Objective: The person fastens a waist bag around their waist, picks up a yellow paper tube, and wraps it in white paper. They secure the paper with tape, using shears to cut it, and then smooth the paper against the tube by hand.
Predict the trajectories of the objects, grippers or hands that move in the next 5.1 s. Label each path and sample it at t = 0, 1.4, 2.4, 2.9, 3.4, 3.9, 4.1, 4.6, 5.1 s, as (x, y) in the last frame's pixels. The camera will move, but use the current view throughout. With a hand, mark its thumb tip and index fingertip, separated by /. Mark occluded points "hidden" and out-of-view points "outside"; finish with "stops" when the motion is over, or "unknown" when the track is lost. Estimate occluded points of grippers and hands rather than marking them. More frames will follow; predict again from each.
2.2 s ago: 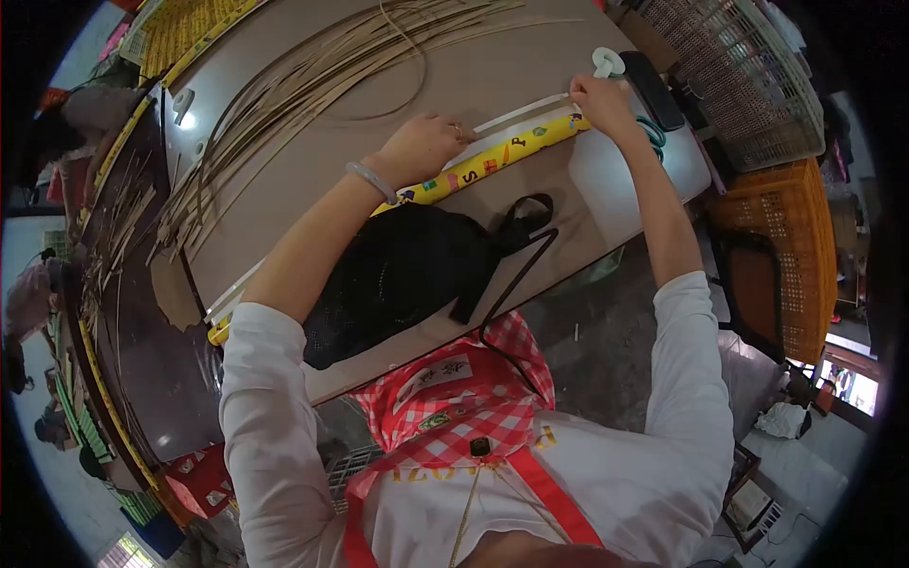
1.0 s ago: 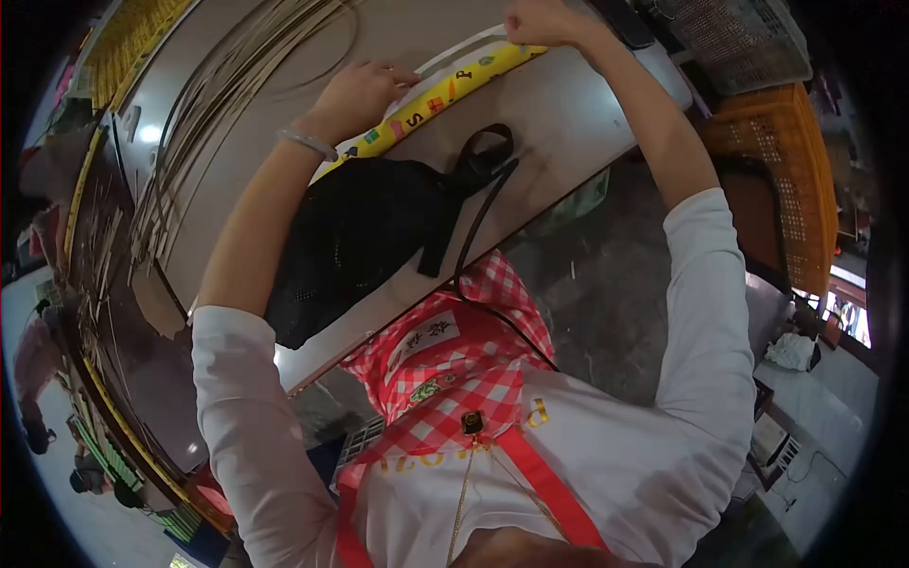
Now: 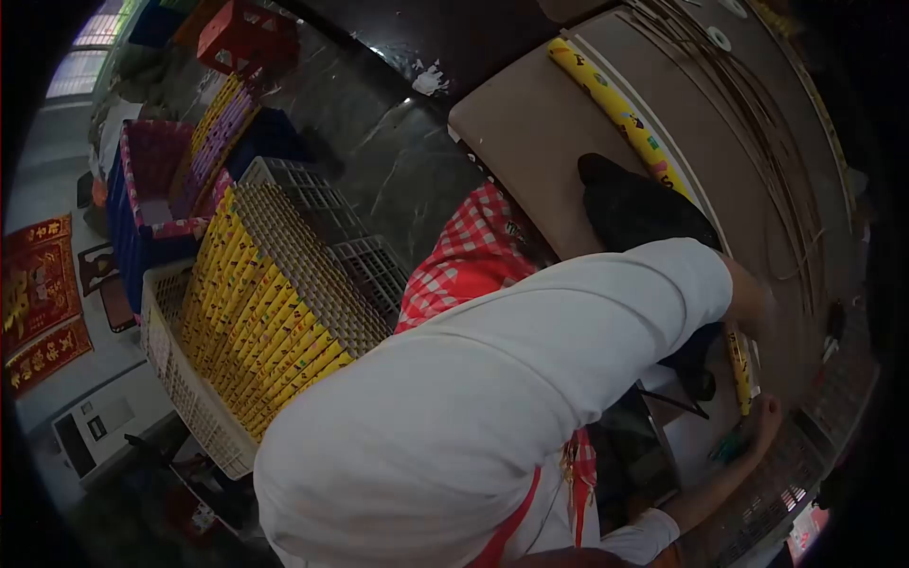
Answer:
yellow patterned paper tube: (670, 179) (670, 179) (670, 179) (670, 179) (697, 277) (675, 201) (674, 209) (675, 210) (669, 203)
thin tan strip: (682, 163) (727, 312) (729, 306) (730, 305) (691, 210) (705, 198) stops
left hand: (743, 323)/(746, 319) (740, 309)/(740, 320) (741, 308)/(742, 319) (742, 307)/(741, 320) (738, 318)/(749, 326) (643, 139)/(657, 132) (619, 124)/(642, 120) (625, 103)/(647, 98) (625, 107)/(645, 102)
right hand: (764, 397)/(761, 403) (755, 385)/(756, 385) (749, 356)/(751, 344) (765, 401)/(763, 396) (735, 372)/(750, 364) (736, 373)/(753, 360) (736, 372)/(751, 358) (744, 359)/(758, 348) (738, 353)/(755, 341)

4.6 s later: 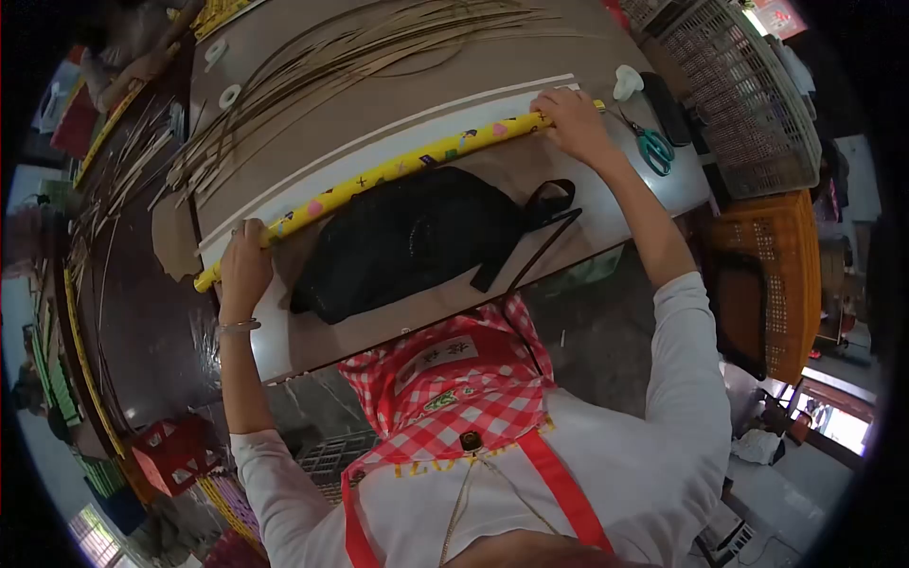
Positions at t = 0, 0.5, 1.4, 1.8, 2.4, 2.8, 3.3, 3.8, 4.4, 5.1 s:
yellow patterned paper tube: (398, 166) (392, 170) (363, 182) (373, 182) (372, 184) (366, 185) (369, 185) (375, 181) (376, 164) (365, 149)
left hand: (259, 245)/(254, 225) (263, 246)/(260, 224) (268, 252)/(261, 231) (268, 256)/(259, 235) (278, 254)/(259, 233) (272, 252)/(253, 228) (279, 255)/(256, 234) (280, 247)/(255, 221) (264, 211)/(252, 193) (267, 181)/(244, 166)
right hand: (550, 125)/(539, 106) (541, 134)/(530, 109) (543, 126)/(530, 106) (541, 133)/(535, 110) (543, 137)/(536, 110) (550, 129)/(544, 108) (550, 133)/(542, 113) (538, 136)/(533, 110) (499, 131)/(487, 101) (489, 111)/(472, 92)

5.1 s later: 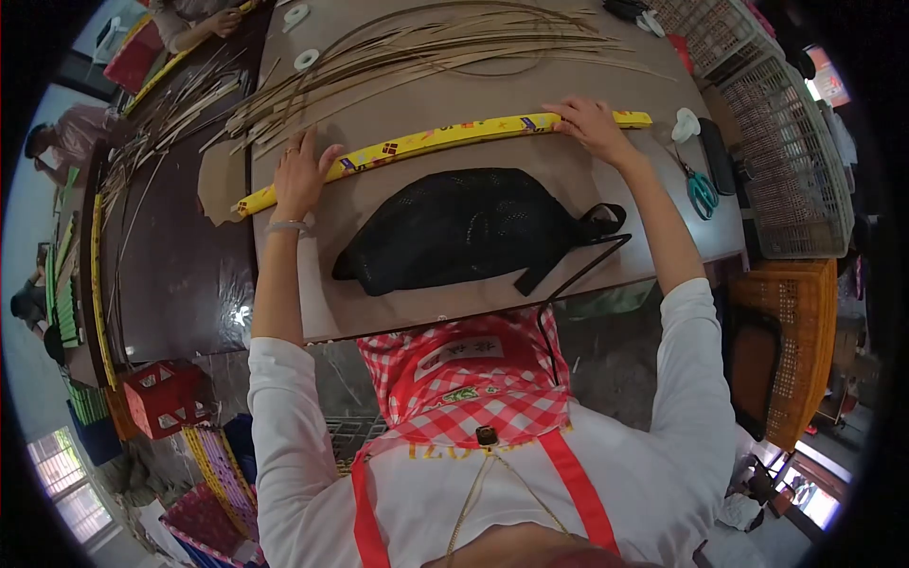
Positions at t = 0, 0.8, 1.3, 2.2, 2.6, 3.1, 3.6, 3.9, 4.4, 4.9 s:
yellow patterned paper tube: (433, 139) (461, 160) (466, 158) (467, 158) (470, 157) (468, 158) (461, 158) (460, 157) (455, 158) (447, 159)
right hand: (558, 128)/(546, 106) (599, 171)/(578, 152) (603, 165)/(592, 134) (630, 197)/(636, 165) (620, 184)/(644, 157) (638, 153)/(689, 157) (662, 156)/(676, 154) (661, 157)/(681, 144) (617, 175)/(593, 158) (600, 169)/(573, 153)

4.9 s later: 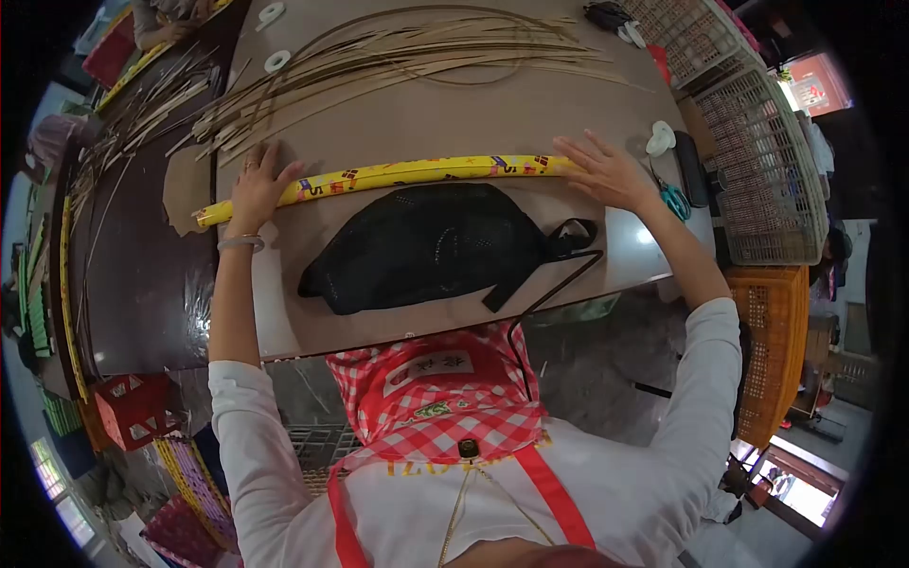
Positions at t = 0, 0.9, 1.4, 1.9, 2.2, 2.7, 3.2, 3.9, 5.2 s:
yellow patterned paper tube: (415, 170) (399, 173) (389, 172) (385, 172) (386, 172) (384, 172) (374, 176) (362, 178) (383, 168)
left hand: (297, 167)/(274, 143) (299, 166)/(273, 144) (301, 166)/(274, 144) (301, 165)/(274, 145) (302, 167)/(275, 145) (304, 167)/(273, 144) (323, 196)/(321, 164) stops
right hand: (571, 182)/(545, 166) (505, 183)/(471, 159) (475, 173)/(444, 136) (487, 167)/(434, 173) (449, 163)/(403, 155) (421, 165)/(382, 143) (413, 181)/(377, 150) (383, 192)/(338, 169) (477, 171)/(466, 118)

